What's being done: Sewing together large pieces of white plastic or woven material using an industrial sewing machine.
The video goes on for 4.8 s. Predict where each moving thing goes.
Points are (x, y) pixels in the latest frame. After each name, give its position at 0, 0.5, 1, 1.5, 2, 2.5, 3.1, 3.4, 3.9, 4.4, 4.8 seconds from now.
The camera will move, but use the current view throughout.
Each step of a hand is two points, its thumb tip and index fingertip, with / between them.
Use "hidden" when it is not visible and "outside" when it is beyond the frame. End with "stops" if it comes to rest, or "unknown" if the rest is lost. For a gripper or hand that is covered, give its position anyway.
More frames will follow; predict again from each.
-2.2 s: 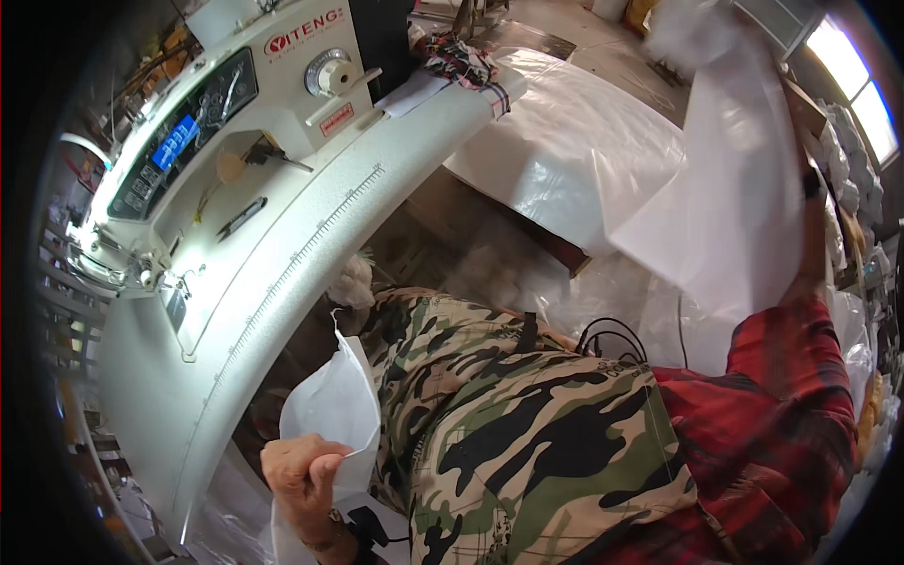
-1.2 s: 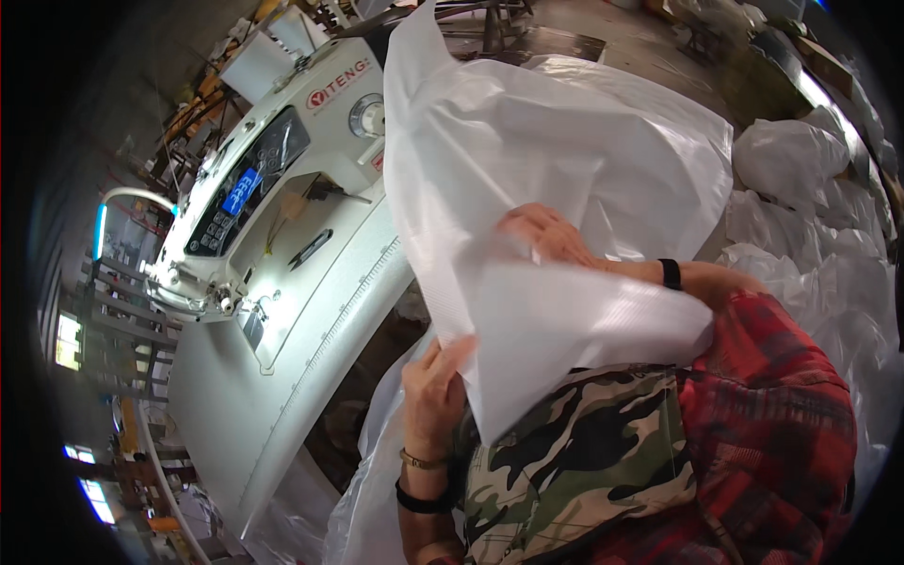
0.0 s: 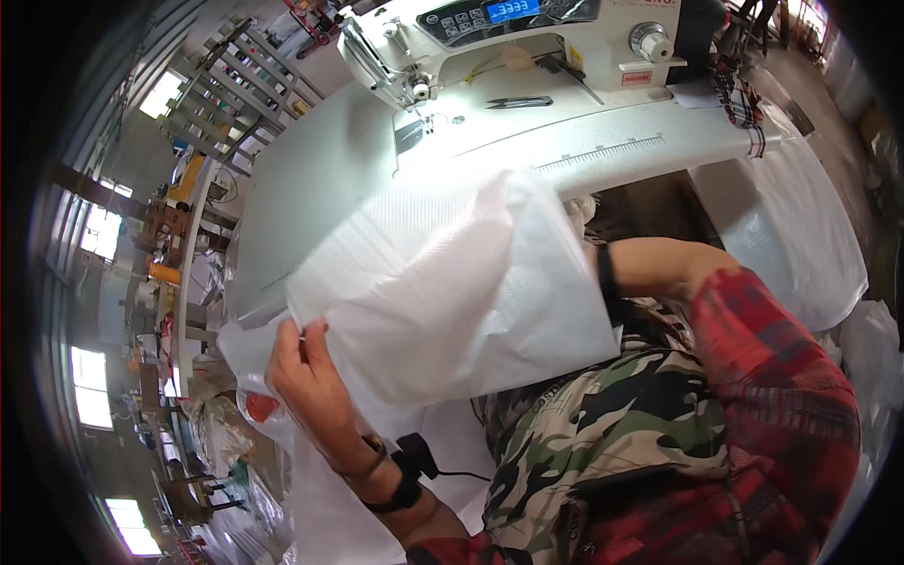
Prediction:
white woven plastic sheet: (452, 290) (436, 234) (452, 263) (416, 266) (494, 255) (502, 246) (505, 237) (516, 231) (460, 249) (568, 254) (569, 265)
large white woven plastic bag: (374, 487) (374, 487) (374, 487) (374, 487) (351, 369) (360, 364) (359, 366) (368, 350) (403, 396) (399, 377) (391, 385)
left hand: (314, 318)/(308, 337) (302, 258)/(296, 275) (329, 238)/(320, 248) (257, 227)/(245, 213) (453, 154)/(424, 154) (422, 183)/(407, 202) (419, 182)/(411, 201) (427, 190)/(423, 195) (553, 286)/(574, 278) (411, 236)/(407, 237) (460, 220)/(436, 188)
right hand: (489, 237)/(460, 261) (540, 226)/(536, 227) (466, 262)/(435, 235) (435, 257)/(405, 233) (484, 239)/(477, 224) (417, 169)/(416, 163) (483, 163)/(484, 168) (497, 133)/(502, 128) (397, 204)/(400, 203) (496, 194)/(483, 200) (515, 195)/(493, 194)

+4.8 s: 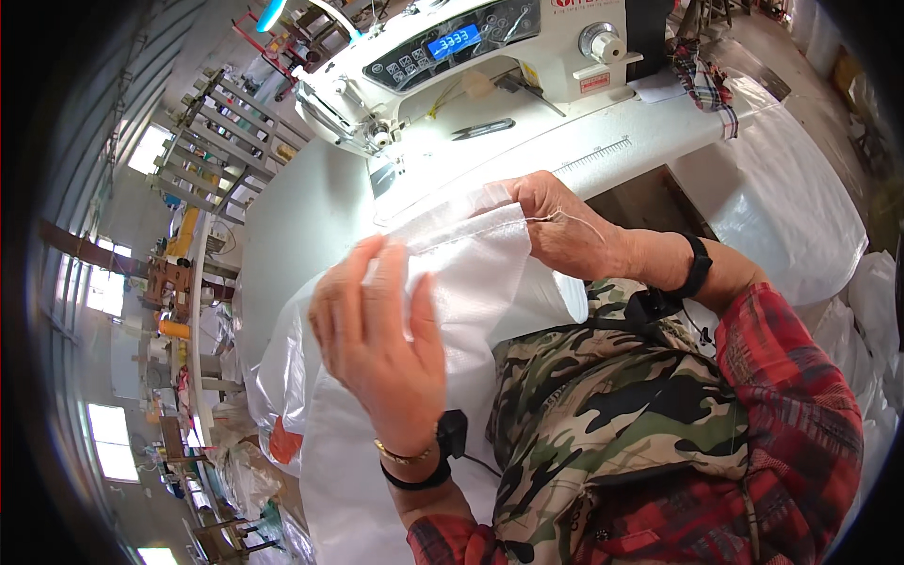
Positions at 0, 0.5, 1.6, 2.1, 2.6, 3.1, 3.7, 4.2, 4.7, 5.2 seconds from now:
white woven plastic sheet: (537, 294) (541, 304) (525, 290) (520, 282) (495, 313) (476, 247) (470, 269) (464, 249) (435, 236) (420, 219)
large white woven plastic bag: (388, 424) (391, 421) (427, 398) (419, 392) (420, 389) (414, 399) (408, 403) (426, 417) (431, 407) (428, 378)
left hand: (424, 270)/(395, 245) (489, 258)/(460, 245) (409, 273)/(382, 278) (367, 280)/(349, 256) (374, 232)/(357, 252) (339, 224)/(333, 248) (307, 226)/(310, 249) (289, 222)/(303, 234) (296, 221)/(309, 229) (301, 218)/(312, 229)
right hand: (474, 236)/(455, 237) (496, 252)/(481, 258) (493, 209)/(499, 222) (476, 190)/(463, 190) (425, 242)/(430, 224) (431, 311)/(412, 301) (422, 339)/(419, 340) (488, 365)/(481, 342) (443, 341)/(435, 240) (449, 215)/(454, 209)

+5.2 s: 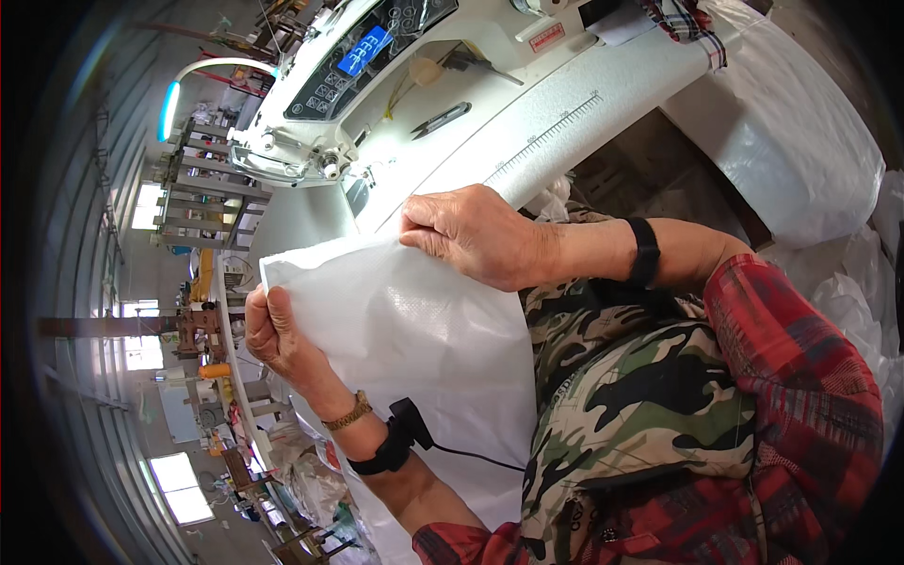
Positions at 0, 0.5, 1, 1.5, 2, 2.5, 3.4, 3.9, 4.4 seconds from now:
white woven plastic sheet: (381, 251) hidden hidden hidden hidden hidden hidden (525, 242) (516, 242)
large white woven plastic bag: (438, 388) (446, 382) (425, 387) (411, 399) (417, 414) (407, 410) (419, 391) (414, 374) (410, 377)
left hand: (272, 283)/(287, 286) (309, 267)/(313, 268) (340, 238)/(336, 249) (351, 224)/(349, 251) (363, 226)/(382, 224) (349, 225)/(357, 244) (359, 195)/(372, 202) (386, 184)/(384, 192) (383, 190)/(371, 193)
right hand: (407, 242)/(412, 232) (346, 274)/(349, 200) (354, 234)/(381, 234) (383, 231)/(391, 225) (439, 246)/(374, 224) (439, 244)/(424, 222) (412, 216)/(374, 186) (405, 189)/(406, 188) (403, 198)/(394, 192)

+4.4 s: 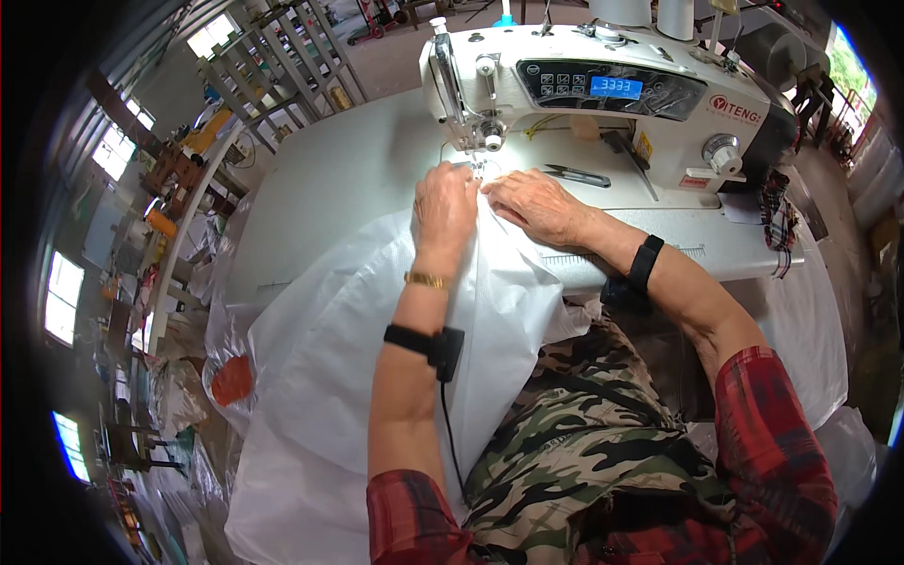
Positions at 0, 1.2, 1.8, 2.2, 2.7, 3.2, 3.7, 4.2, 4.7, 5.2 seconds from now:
white woven plastic sheet: (562, 314) (536, 293) (531, 280) (532, 289) (528, 280) (538, 296) (511, 309) (532, 302) (555, 325) (559, 317)
large white woven plastic bag: (388, 374) (392, 338) (391, 326) (387, 336) (383, 329) (381, 368) (365, 373) (360, 368) (364, 377) (352, 355)
left hand: (485, 190)/(470, 185) (477, 222)/(473, 198) (475, 212)/(475, 195) (465, 226)/(472, 207) (466, 208)/(468, 186) (455, 430)/(421, 409) (276, 545)/(267, 518) (326, 482)/(329, 470) (249, 503)/(247, 480) (293, 438)/(293, 431)
right hand: (499, 212)/(493, 200) (481, 207)/(485, 197) (485, 154)/(482, 154) (485, 154)/(483, 156) (483, 157)/(482, 152) (534, 344)/(522, 334) (392, 404)/(382, 410) (454, 361)/(443, 363) (402, 503)/(365, 500) (495, 439)/(490, 435)

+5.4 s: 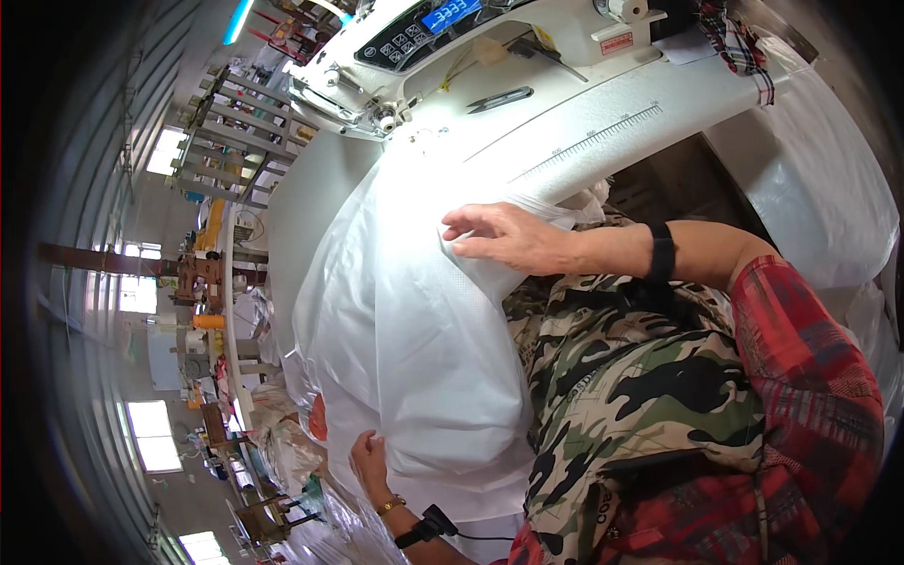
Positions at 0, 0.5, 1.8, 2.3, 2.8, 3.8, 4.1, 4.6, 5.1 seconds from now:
white woven plastic sheet: (516, 247) (516, 247) (506, 255) (509, 247) (508, 255) (531, 292) (448, 332) (471, 306) (485, 332)
large white woven plastic bag: (403, 346) (394, 341) (402, 354) (395, 345) (384, 339) (393, 340) (384, 361) (385, 347) (394, 374)
left hand: (378, 436)/(375, 432) (476, 388)/(458, 359) (488, 340)/(489, 351) (463, 336)/(468, 332) (444, 329)/(449, 326) (429, 351)/(434, 352) (330, 324)/(333, 318) (466, 365)/(468, 360) (470, 359)/(455, 334)
right hand: (458, 251)/(450, 237) (513, 457)/(495, 435) (508, 388)/(512, 376) (548, 256)/(546, 252) (567, 236)/(571, 224) (483, 351)/(479, 330) (383, 390)/(379, 367) (489, 341)/(486, 334) (453, 279)/(446, 274)

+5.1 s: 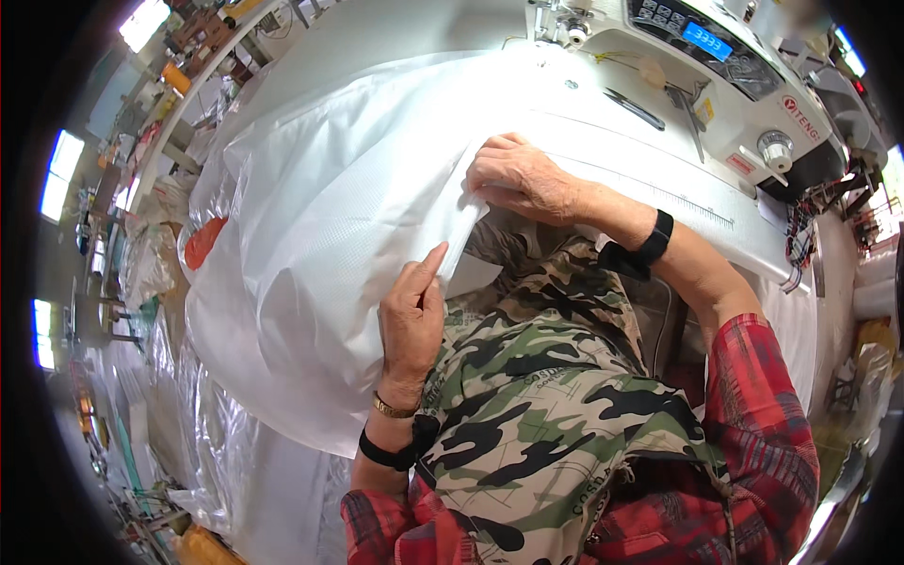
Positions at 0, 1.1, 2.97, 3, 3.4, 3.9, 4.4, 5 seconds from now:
white woven plastic sheet: (473, 271) (482, 250) (459, 211) (459, 212) (452, 221) (546, 244) (543, 221) (548, 229)
large white woven plastic bag: (339, 247) (352, 219) (338, 195) (342, 190) (295, 168) (365, 206) (377, 199) (365, 203)
left hand: (435, 286)/(441, 252) (452, 269)/(458, 250) (381, 362)/(352, 356) (362, 361)/(332, 360) (167, 303)/(147, 307) (407, 301)/(376, 296) (313, 410)/(276, 390) (287, 324)/(287, 329)
right hand: (482, 201)/(480, 191) (513, 115)/(519, 99) (484, 231)/(493, 220) (479, 226)/(490, 219) (469, 250)/(478, 253) (585, 252)/(597, 242) (447, 282)/(452, 277) (480, 334)/(485, 336)

